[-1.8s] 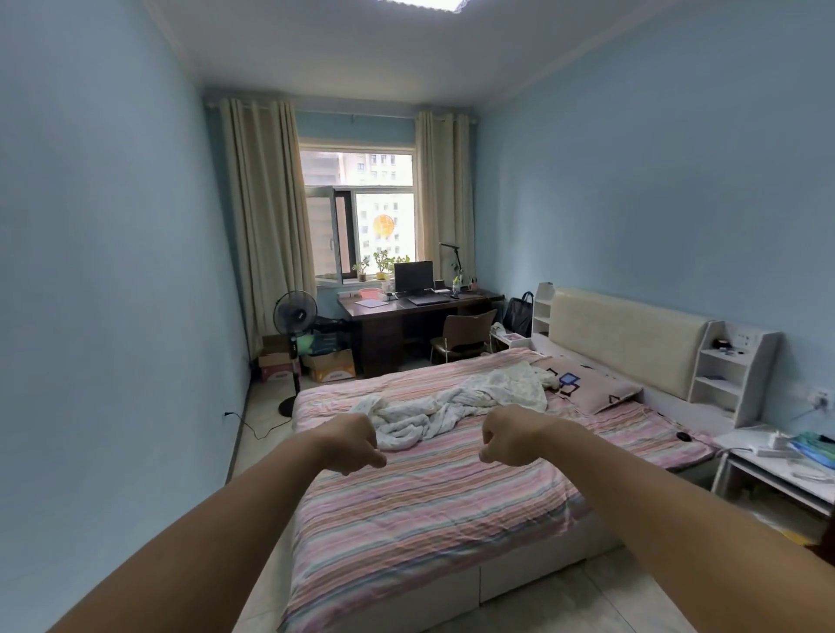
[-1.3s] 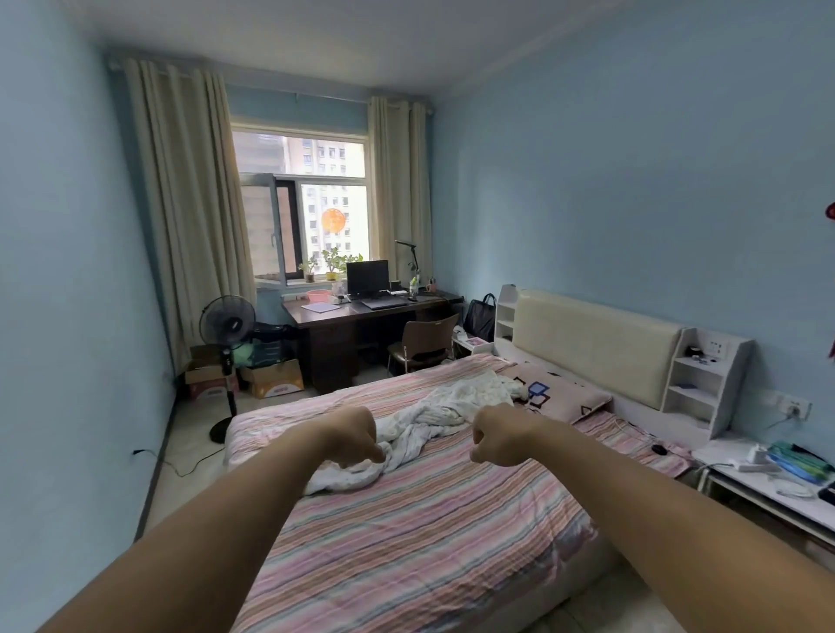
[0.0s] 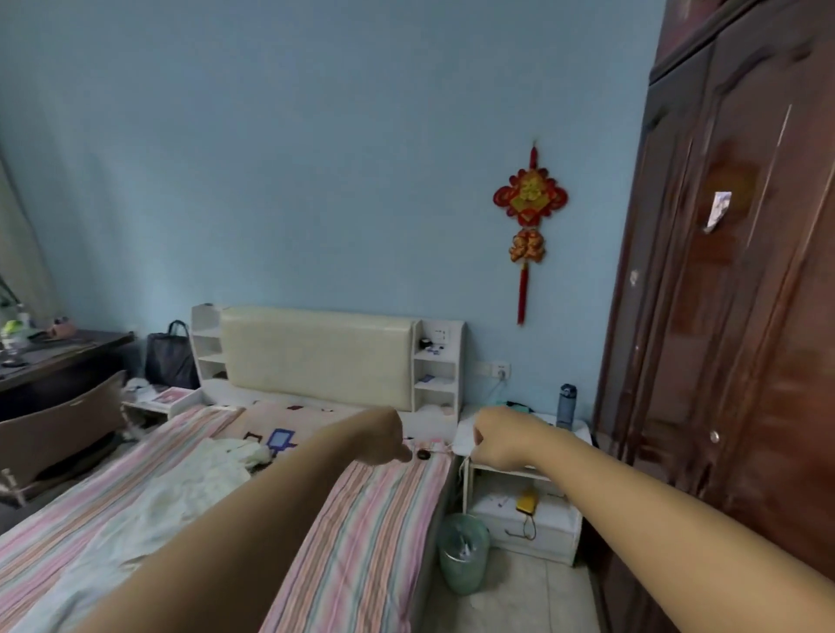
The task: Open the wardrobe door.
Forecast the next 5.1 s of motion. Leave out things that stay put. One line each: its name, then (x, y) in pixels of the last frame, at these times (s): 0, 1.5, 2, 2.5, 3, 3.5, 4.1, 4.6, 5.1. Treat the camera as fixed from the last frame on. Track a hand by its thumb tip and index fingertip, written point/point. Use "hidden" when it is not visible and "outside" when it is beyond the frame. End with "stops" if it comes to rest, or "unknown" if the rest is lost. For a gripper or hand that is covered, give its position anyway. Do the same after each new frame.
plain wooden wardrobe door: (799, 444) (799, 444) (799, 444) outside (786, 343) (715, 348) (745, 426) (769, 427) (700, 383)
left hand: (412, 454)/(392, 453) (621, 327)/(619, 331) (680, 376)/(691, 385) (708, 404)/(731, 391) (668, 416)/(674, 403) (591, 424)/(593, 411) (539, 502)/(570, 494) (594, 539)/(628, 549) (689, 426)/(721, 430)
right hand: (477, 452)/(489, 452) (624, 325)/(628, 329) (689, 345)/(696, 345) (700, 368)/(724, 359) (670, 368)/(687, 361) (604, 374)/(610, 387) (570, 466)/(585, 460) (558, 504)/(592, 506) (631, 428)/(668, 438)

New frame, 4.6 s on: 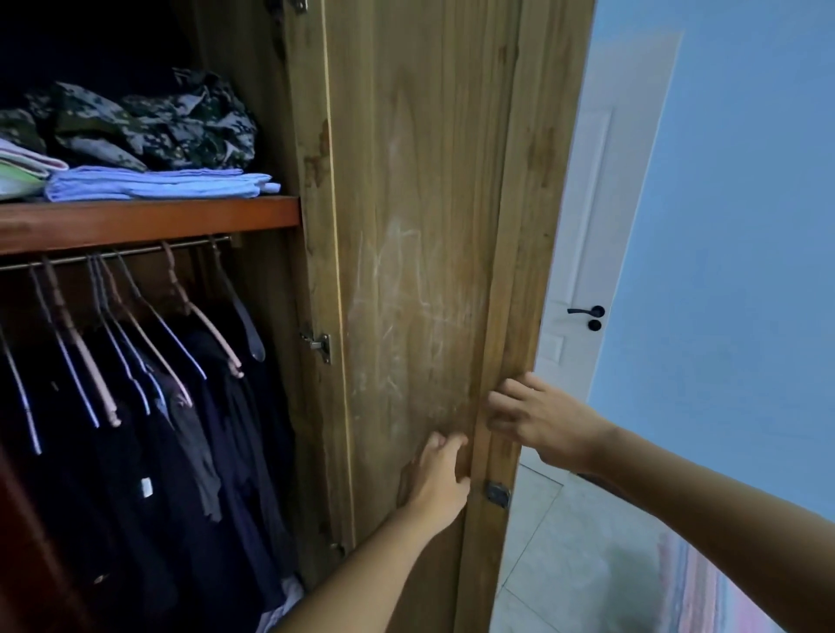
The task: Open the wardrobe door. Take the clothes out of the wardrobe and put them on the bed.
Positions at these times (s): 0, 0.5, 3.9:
left hand: (470, 471)/(470, 434) (249, 479)/(249, 450) outside
right hand: (530, 424)/(498, 422) (338, 488)/(329, 457) outside

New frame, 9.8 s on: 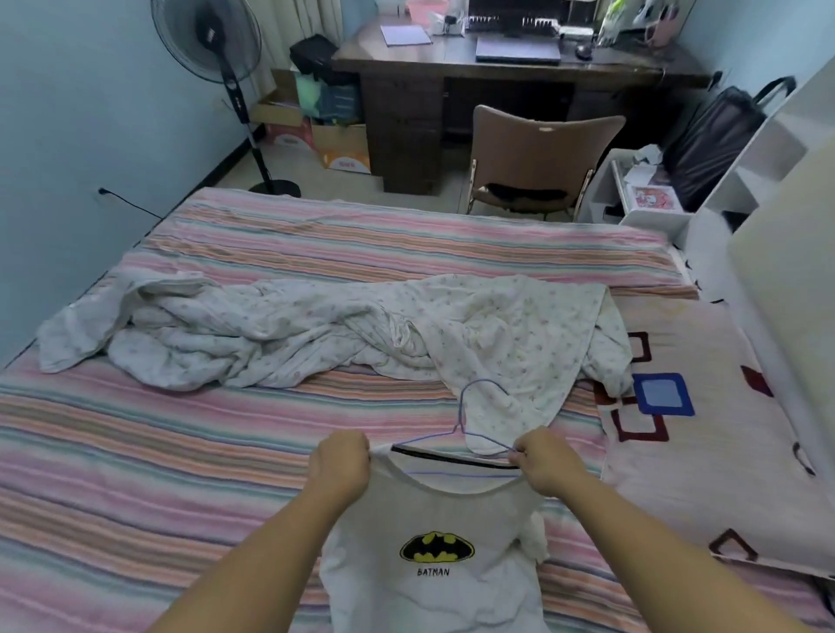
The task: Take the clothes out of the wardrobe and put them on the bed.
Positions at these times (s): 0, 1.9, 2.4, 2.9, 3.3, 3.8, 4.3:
white Batman T-shirt on hanger: (434, 548) (419, 537) stops
left hand: (351, 457)/(355, 467) (404, 598)/(390, 565) (391, 546)/(367, 513) (228, 557)/(220, 525) outside unknown

